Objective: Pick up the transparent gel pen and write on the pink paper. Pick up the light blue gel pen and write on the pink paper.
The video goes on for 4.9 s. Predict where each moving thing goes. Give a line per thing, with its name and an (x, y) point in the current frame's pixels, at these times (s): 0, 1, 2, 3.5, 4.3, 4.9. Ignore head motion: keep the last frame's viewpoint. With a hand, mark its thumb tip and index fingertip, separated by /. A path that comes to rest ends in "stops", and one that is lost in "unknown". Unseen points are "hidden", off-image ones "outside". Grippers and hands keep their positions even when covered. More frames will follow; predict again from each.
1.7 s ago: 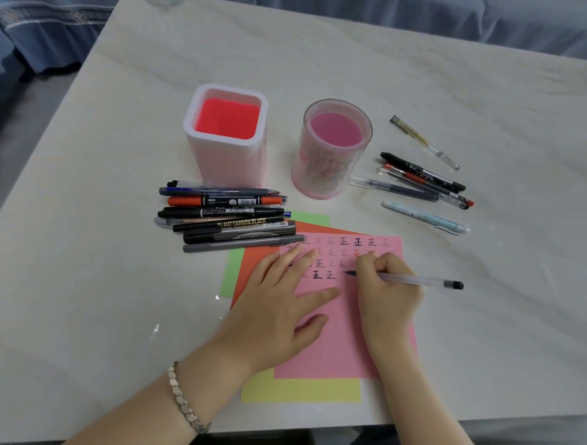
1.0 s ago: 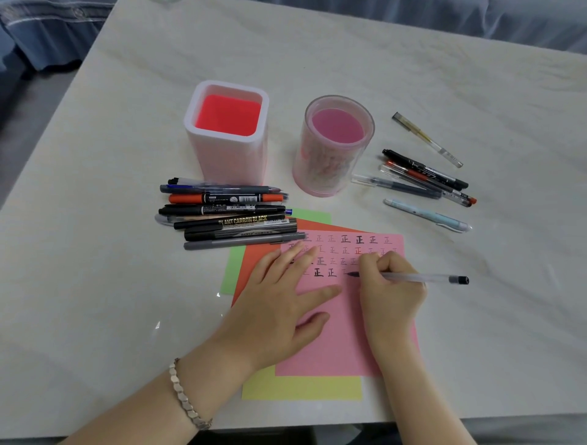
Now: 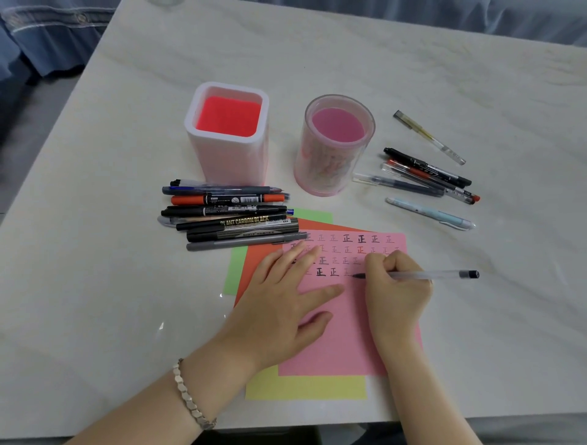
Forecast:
translucent gel pen with black end: (416, 275) (278, 235) (224, 226) stops
light blue gel pen: (430, 214) (433, 211) (357, 236) (462, 275) (420, 279) (417, 279)
left hand: (328, 310)/(339, 291) (268, 243)/(288, 234) (337, 260)/(343, 234) (337, 316)/(346, 290) (340, 320)/(351, 291) (340, 319)/(352, 290)
right hand: (372, 258)/(383, 283) (421, 224)/(407, 193) (345, 232)/(359, 220) (413, 237)/(418, 272) (378, 255)/(390, 278) (379, 259)/(390, 282)

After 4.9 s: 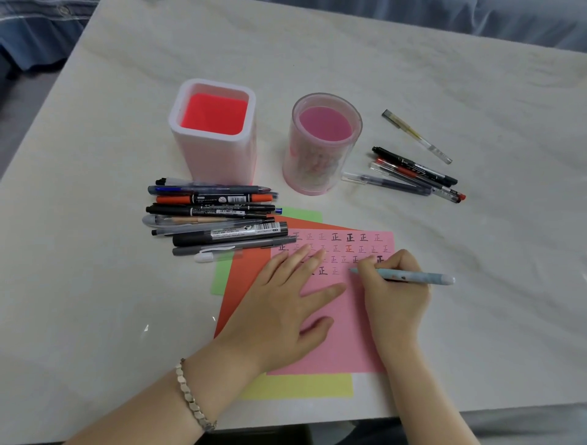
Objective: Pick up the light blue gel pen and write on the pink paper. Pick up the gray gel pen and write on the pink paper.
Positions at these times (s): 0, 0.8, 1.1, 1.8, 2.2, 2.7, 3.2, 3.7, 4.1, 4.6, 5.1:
light blue gel pen: (403, 275) (413, 288) (397, 290) (430, 297) (365, 286) (345, 255) (306, 260) (70, 188) outside hidden hidden
clear pen cap with white clip: (212, 256) (212, 256) (212, 256) (212, 256) (220, 258) (209, 253) (226, 264) outside outside hidden hidden
left hand: (329, 315)/(340, 287) (327, 313)/(338, 298) (327, 313)/(339, 296) (304, 285)/(319, 269) (226, 261)/(223, 260) (244, 243)/(245, 240) (256, 261)/(274, 252) (27, 197)/(34, 216) outside outside (253, 262)/(267, 239)
right hand: (367, 256)/(377, 278) (373, 273)/(377, 279) (361, 279)/(366, 288) (386, 278)/(394, 292) (326, 273)/(335, 283) (360, 214)/(307, 242) (301, 222)/(285, 257) outside/(31, 204) outside (52, 229)/(36, 229) (303, 248)/(292, 249)

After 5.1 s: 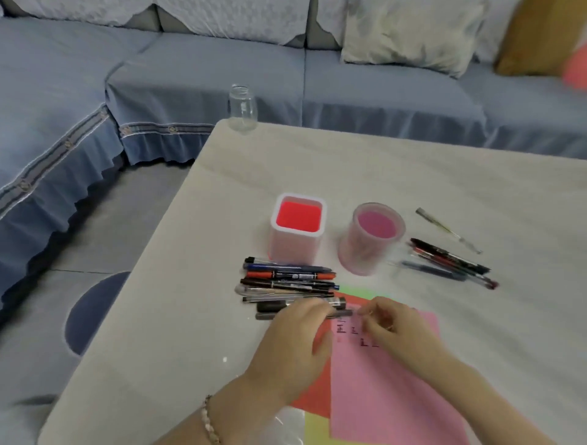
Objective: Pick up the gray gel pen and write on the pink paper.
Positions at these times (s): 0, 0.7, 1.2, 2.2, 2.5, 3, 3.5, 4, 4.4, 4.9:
gray gel pen: (429, 269) (439, 281) (438, 359) (484, 357) (498, 371) (458, 348) (445, 350) stops
left hand: (328, 331)/(335, 312) (364, 366)/(356, 334) (414, 347)/(407, 335) (299, 335)/(315, 323) (335, 337)/(337, 319) (387, 388)/(396, 360) stops
right hand: (362, 322)/(354, 323) (440, 281)/(432, 274) (430, 362)/(419, 357) (449, 326)/(451, 346) (456, 337)/(449, 350) (427, 321)/(437, 352) (414, 328)/(423, 353) (414, 328)/(424, 354) stops

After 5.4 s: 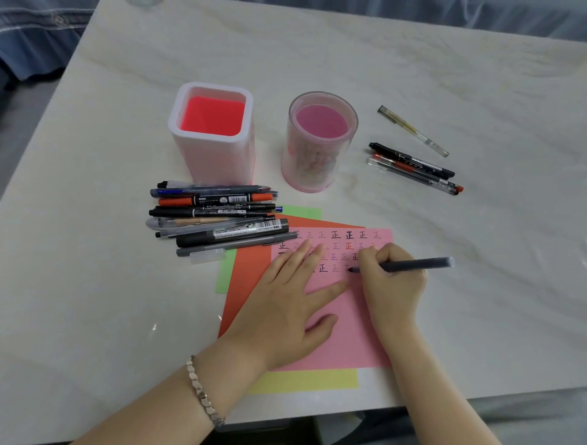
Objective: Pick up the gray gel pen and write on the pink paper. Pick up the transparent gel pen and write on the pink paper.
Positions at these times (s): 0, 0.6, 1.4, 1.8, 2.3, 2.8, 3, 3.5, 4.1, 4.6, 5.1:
gray gel pen: (401, 266) (413, 268) (393, 268) (388, 256) (377, 265) (364, 241) (298, 222) (222, 186) (223, 197) stops
transparent gel pen with black grip: (414, 177) (414, 177) (414, 177) (414, 177) (414, 177) (414, 177) (416, 177) (414, 197) (367, 253) (379, 247) (405, 266)
frosted pen cap: (208, 256) (208, 256) (210, 258) (266, 265) (300, 269) hidden hidden hidden hidden hidden hidden
left hand: (333, 310)/(346, 281) (334, 313)/(347, 283) (218, 261)/(211, 265) (288, 264)/(284, 265) (314, 270)/(322, 272) (317, 237)/(336, 235) (261, 226)/(276, 220) (191, 192)/(202, 189) (326, 257)/(330, 236) (329, 257)/(339, 270) (316, 263)/(327, 266)
right hand: (364, 252)/(375, 275) (378, 249)/(388, 274) (351, 241)/(364, 270) (398, 209)/(347, 248) (383, 223)/(361, 273) (345, 246)/(346, 238) (398, 189)/(392, 168) (395, 188)/(389, 183) (309, 252)/(294, 244) (344, 214)/(338, 254) (380, 218)/(366, 272)

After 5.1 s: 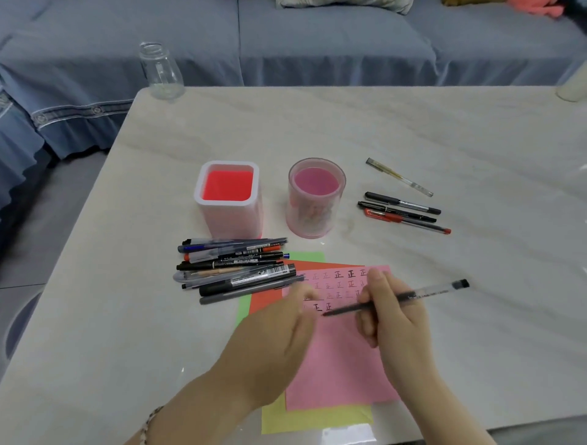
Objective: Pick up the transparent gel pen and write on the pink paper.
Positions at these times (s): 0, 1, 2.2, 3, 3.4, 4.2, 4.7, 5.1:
transparent gel pen with black grip: (396, 298) (425, 292) (419, 299) (417, 299) (424, 302) (421, 301) (422, 302) (418, 302)
left hand: (319, 301)/(328, 303) (349, 344)/(359, 316) (350, 344)/(360, 315) (350, 344)/(360, 316) (350, 344)/(359, 317) (350, 344)/(360, 316) (274, 299)/(278, 283) (265, 301)/(264, 301)
right hand: (367, 259)/(360, 306) (382, 266)/(393, 300) (382, 283)/(390, 307) (379, 286)/(391, 307) (384, 289)/(399, 311) (384, 290)/(399, 312) (385, 277)/(393, 306) (379, 275)/(386, 302)

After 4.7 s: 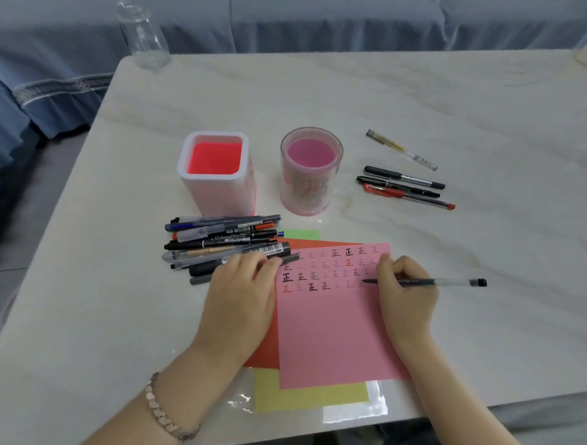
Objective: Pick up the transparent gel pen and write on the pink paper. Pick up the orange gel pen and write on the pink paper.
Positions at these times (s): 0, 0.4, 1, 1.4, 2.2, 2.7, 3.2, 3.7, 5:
transparent gel pen with black grip: (425, 282) (419, 281) (408, 273) (402, 280) (410, 276) (295, 254) (229, 217) (223, 217) (223, 217)
orange gel pen: (409, 197) (409, 197) (409, 197) (409, 197) (409, 197) (411, 197) (397, 213) (365, 234) (465, 287)
small clear pen cap: (254, 279) (254, 277) (295, 281) (302, 284) hidden hidden hidden hidden hidden
orange pen cap: (376, 190) (376, 190) (376, 190) (376, 190) (376, 190) (377, 191) (366, 207) (322, 257) (264, 280)
left hand: (268, 279)/(272, 263) (257, 282)/(257, 281) (306, 287)/(313, 273) (311, 287)/(321, 272) (354, 266)/(352, 299) (259, 265)/(262, 266) (191, 227)/(193, 222) (332, 259)/(335, 249) (337, 313)/(350, 291)
right hand: (385, 255)/(393, 285) (379, 254)/(386, 282) (402, 231)/(357, 272) (392, 240)/(352, 279) (390, 245)/(363, 280) (403, 205)/(396, 184) (382, 216)/(377, 210) (339, 249)/(333, 245) (430, 257)/(405, 264)

